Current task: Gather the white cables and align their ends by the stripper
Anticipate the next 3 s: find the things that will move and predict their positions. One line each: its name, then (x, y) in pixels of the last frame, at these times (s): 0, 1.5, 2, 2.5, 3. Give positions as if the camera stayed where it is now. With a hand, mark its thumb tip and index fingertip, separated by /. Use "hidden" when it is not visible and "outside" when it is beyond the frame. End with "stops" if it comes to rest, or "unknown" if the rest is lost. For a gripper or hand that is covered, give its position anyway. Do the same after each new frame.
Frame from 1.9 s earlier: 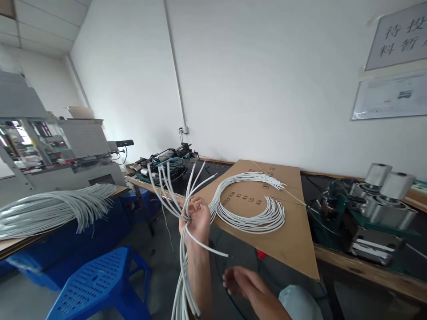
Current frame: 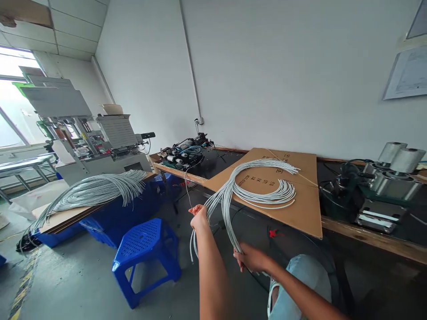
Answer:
bundle of white cables: (225, 203) (247, 209) (249, 209) (267, 206) (277, 210)
left hand: (206, 199)/(202, 196) (225, 224)/(224, 228) (235, 233)/(223, 222) (324, 259)/(328, 252) (318, 238)/(322, 239)

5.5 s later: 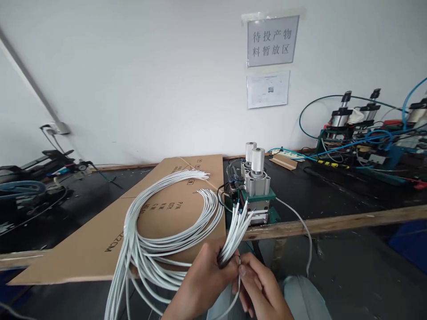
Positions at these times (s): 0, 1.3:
bundle of white cables: (157, 274) (165, 260)
left hand: (241, 260)/(239, 267) (244, 252)/(235, 263)
right hand: (239, 264)/(232, 281) (238, 256)/(231, 278)

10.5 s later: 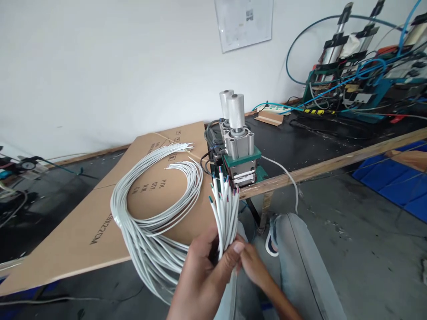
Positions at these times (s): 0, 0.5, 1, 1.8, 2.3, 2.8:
bundle of white cables: (159, 258) (159, 263) (153, 262) (159, 252) (157, 249) (158, 247)
left hand: (241, 240)/(237, 260) (242, 240)/(239, 253) (247, 233)/(240, 249) (252, 224)/(248, 238) (234, 208)/(232, 208) (252, 227)/(249, 231)

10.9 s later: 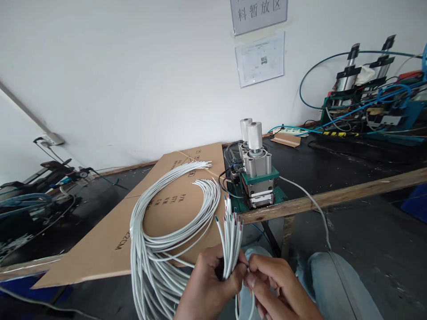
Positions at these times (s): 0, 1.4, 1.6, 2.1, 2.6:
left hand: (244, 268)/(245, 274) (243, 278)/(244, 276) (241, 277)/(244, 273) (243, 271)/(242, 272) (239, 270)/(238, 272)

